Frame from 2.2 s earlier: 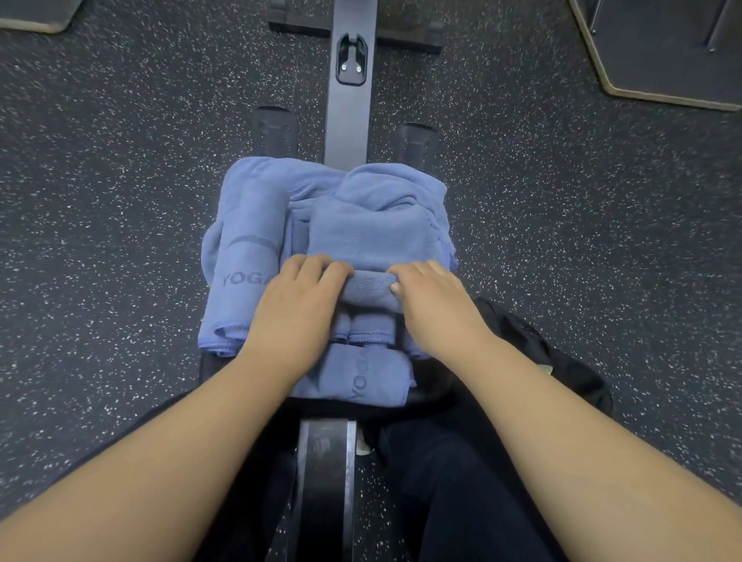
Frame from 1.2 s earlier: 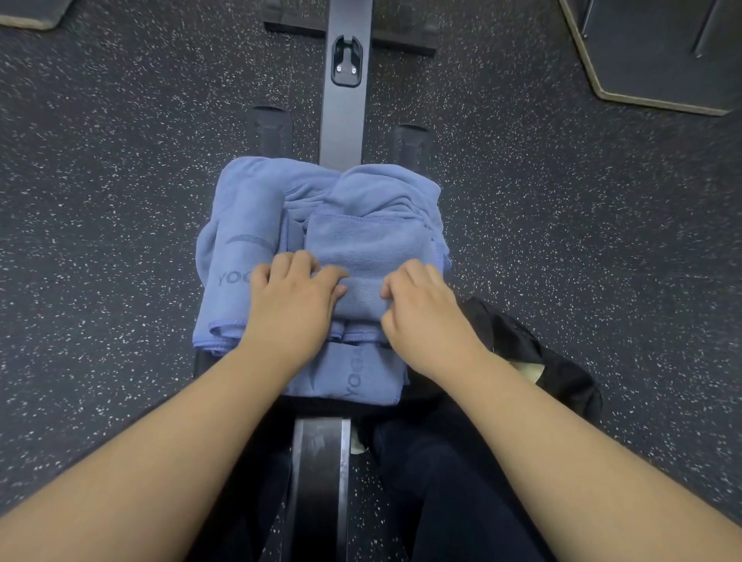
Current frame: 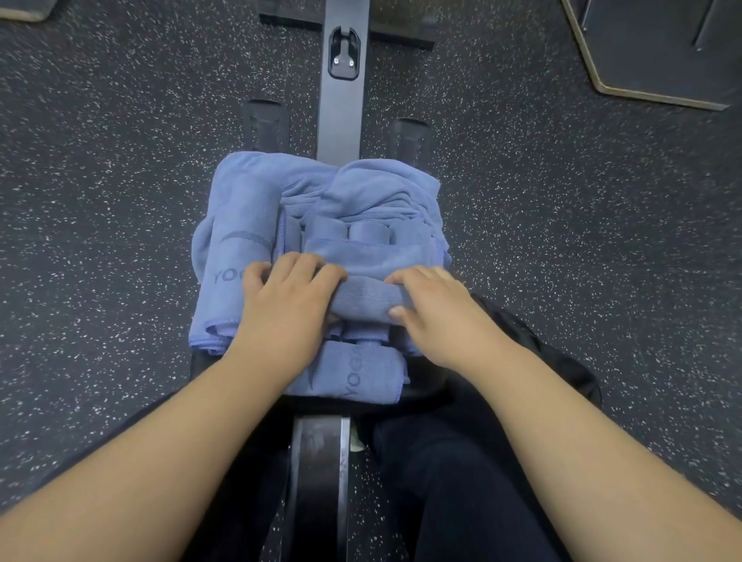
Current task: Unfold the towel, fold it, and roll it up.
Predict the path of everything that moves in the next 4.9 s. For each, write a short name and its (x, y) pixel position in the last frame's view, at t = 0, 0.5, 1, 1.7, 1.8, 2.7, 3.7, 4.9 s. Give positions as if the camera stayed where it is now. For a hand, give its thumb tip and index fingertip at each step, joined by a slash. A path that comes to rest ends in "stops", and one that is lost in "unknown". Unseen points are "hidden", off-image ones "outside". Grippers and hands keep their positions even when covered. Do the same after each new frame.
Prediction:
blue microfiber towel: (365, 292) (371, 288) (363, 279) (363, 269) (354, 255) (357, 267) (297, 254) (310, 264)
left hand: (326, 314)/(334, 281) (320, 310)/(358, 277) (348, 288)/(351, 273) (335, 287)/(350, 254) (346, 288)/(359, 241) (367, 282)/(364, 219) (256, 248)/(257, 202) (308, 239)/(306, 213)
right hand: (387, 300)/(381, 273) (389, 273)/(381, 263) (390, 283)/(382, 279) (371, 275)/(379, 246) (367, 270)/(379, 245) (349, 259)/(355, 213) (299, 236)/(297, 200) (347, 192)/(326, 161)

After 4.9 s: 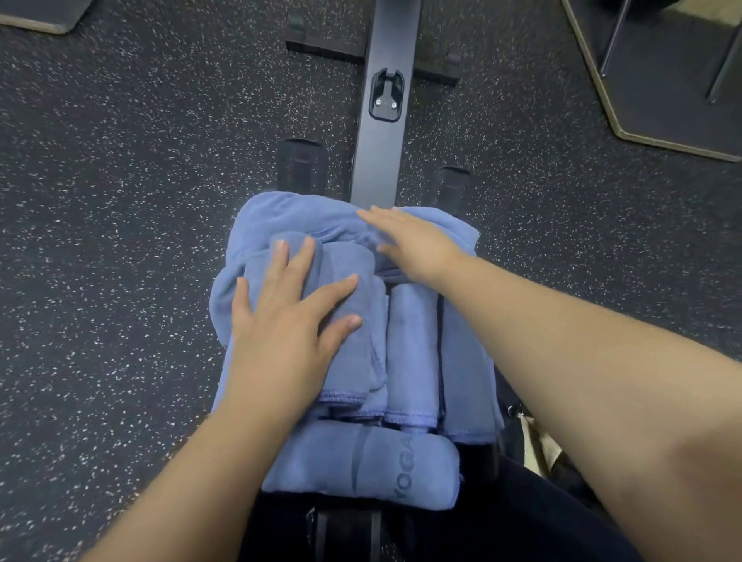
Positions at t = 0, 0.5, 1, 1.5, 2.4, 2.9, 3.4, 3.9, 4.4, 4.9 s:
blue microfiber towel: (435, 229) (435, 232) (397, 224) (412, 196) hidden hidden hidden hidden hidden hidden
left hand: (359, 312)/(356, 278) (358, 312)/(356, 277) (345, 320)/(357, 281) (358, 221)/(341, 154) unknown
right hand: (388, 243)/(366, 209) (372, 235)/(370, 235) (421, 167)/(419, 178) (476, 89)/(470, 110) unknown

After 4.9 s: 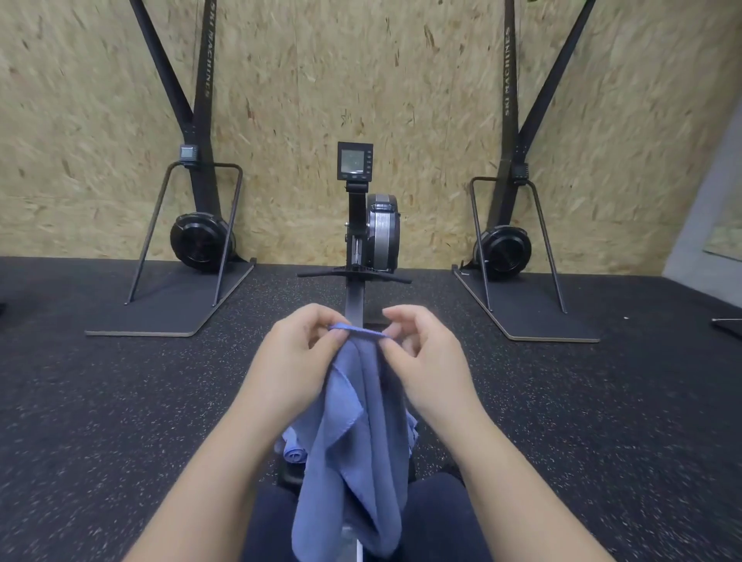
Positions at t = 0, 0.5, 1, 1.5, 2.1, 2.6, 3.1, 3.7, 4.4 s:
blue microfiber towel: (354, 440) (344, 448) (365, 417) (367, 449) (360, 457) (349, 455) (371, 462) (367, 469) (361, 473)
left hand: (342, 325)/(349, 332) (348, 325)/(358, 324) (328, 313)/(339, 311) (356, 347)/(360, 327) (349, 338)/(356, 339) (346, 340)/(350, 336) (364, 360)/(372, 355) (385, 349)/(381, 353) (369, 354)/(363, 357)
right hand: (383, 339)/(379, 313) (368, 346)/(371, 317) (425, 352)/(422, 327) (388, 334)/(387, 348) (372, 360)/(366, 347) (361, 350)/(363, 357) (378, 348)/(363, 342) (379, 344)/(362, 350) (370, 354)/(352, 341)

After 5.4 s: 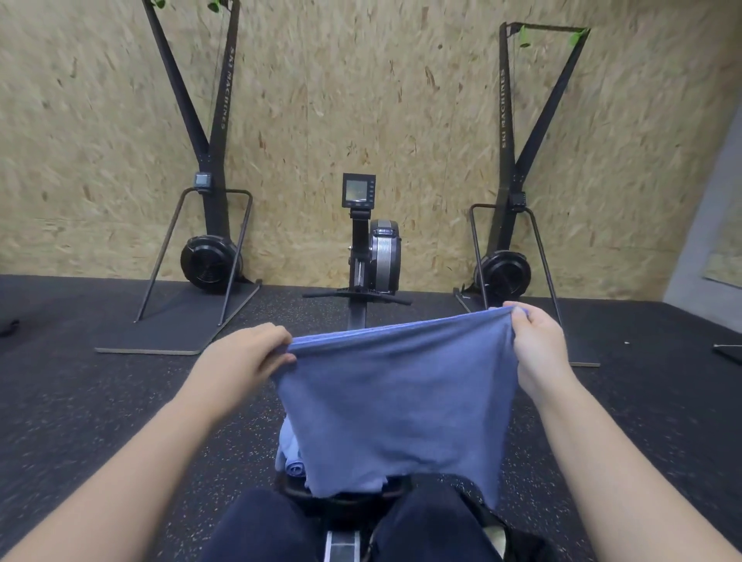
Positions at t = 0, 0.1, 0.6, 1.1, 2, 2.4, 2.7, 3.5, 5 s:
blue microfiber towel: (397, 403) (398, 398) (387, 410) (383, 398) (381, 437) (363, 450) (375, 450) (403, 429) (378, 415)
left hand: (293, 357)/(280, 352) (289, 345)/(280, 343) (269, 313)/(262, 317) (265, 316)/(257, 340) (368, 339)/(378, 333) (380, 332)/(380, 333) (385, 334)/(372, 335) (374, 361)/(377, 338) (334, 343)/(336, 334)
right hand: (517, 310)/(499, 306) (521, 308)/(503, 304) (514, 313)/(495, 310) (505, 312)/(490, 310) (382, 321)/(375, 320) (380, 322)/(370, 325) (380, 322)/(366, 328) (423, 301)/(415, 300) (415, 318)/(419, 314)

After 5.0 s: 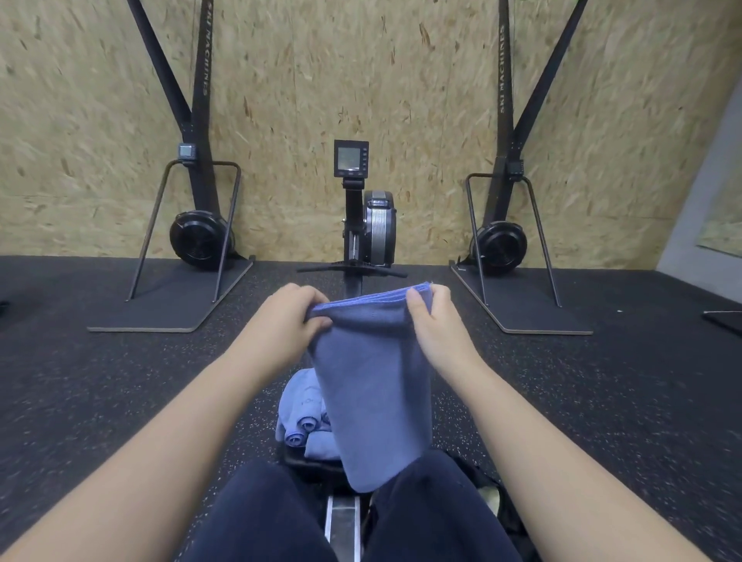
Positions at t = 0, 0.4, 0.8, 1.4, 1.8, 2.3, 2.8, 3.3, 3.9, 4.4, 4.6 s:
blue microfiber towel: (376, 388) (370, 383) (362, 400) (358, 425) (363, 405) (357, 370) (350, 359) (372, 371) (373, 385) (373, 403) (373, 403)
left hand: (328, 316)/(330, 306) (326, 334)/(327, 331) (330, 367)/(330, 359) (322, 389)/(331, 383) (329, 376)/(337, 369) (326, 341)/(334, 334) (317, 333)/(323, 329) (346, 332)/(352, 331) (348, 339)/(352, 341) (356, 358)/(354, 344) (364, 391)/(366, 380)
right hand: (413, 287)/(417, 284) (415, 329)/(411, 332) (407, 355)/(403, 353) (396, 390)/(395, 386) (399, 373)/(396, 366) (391, 341)/(389, 338) (383, 332)/(380, 330) (404, 334)/(402, 336) (398, 340)/(395, 344) (388, 365)/(390, 359) (381, 394)/(379, 386)

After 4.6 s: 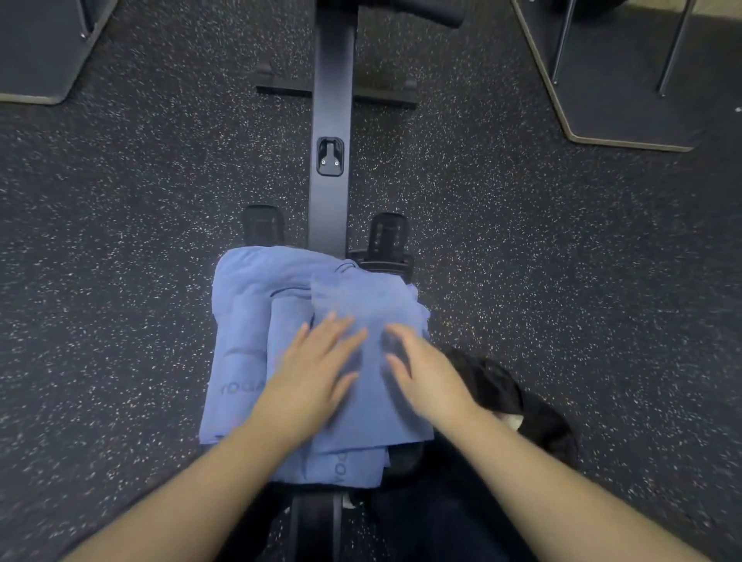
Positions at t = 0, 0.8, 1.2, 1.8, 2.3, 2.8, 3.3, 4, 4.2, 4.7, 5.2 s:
blue microfiber towel: (371, 359) (371, 359) (371, 359) (370, 355) (369, 355) (367, 355) (368, 349) (367, 350) (366, 349) (367, 342) (368, 338)
left hand: (354, 375)/(360, 335) (315, 457)/(339, 409) (328, 429)/(333, 427) (313, 425)/(323, 419) (306, 413)/(319, 415) (331, 416)/(325, 411) (324, 406)/(328, 405) (331, 398)/(341, 393) (343, 402)/(348, 398) (346, 397)/(352, 380) (344, 380)/(349, 374)
right hand: (387, 357)/(385, 328) (388, 447)/(367, 403) (385, 436)/(363, 395) (418, 421)/(413, 416) (415, 402)/(420, 400) (402, 427)/(395, 418) (393, 409)/(396, 394) (404, 400)/(395, 395) (397, 409)/(397, 393) (400, 383)/(393, 373) (393, 392)/(393, 370)

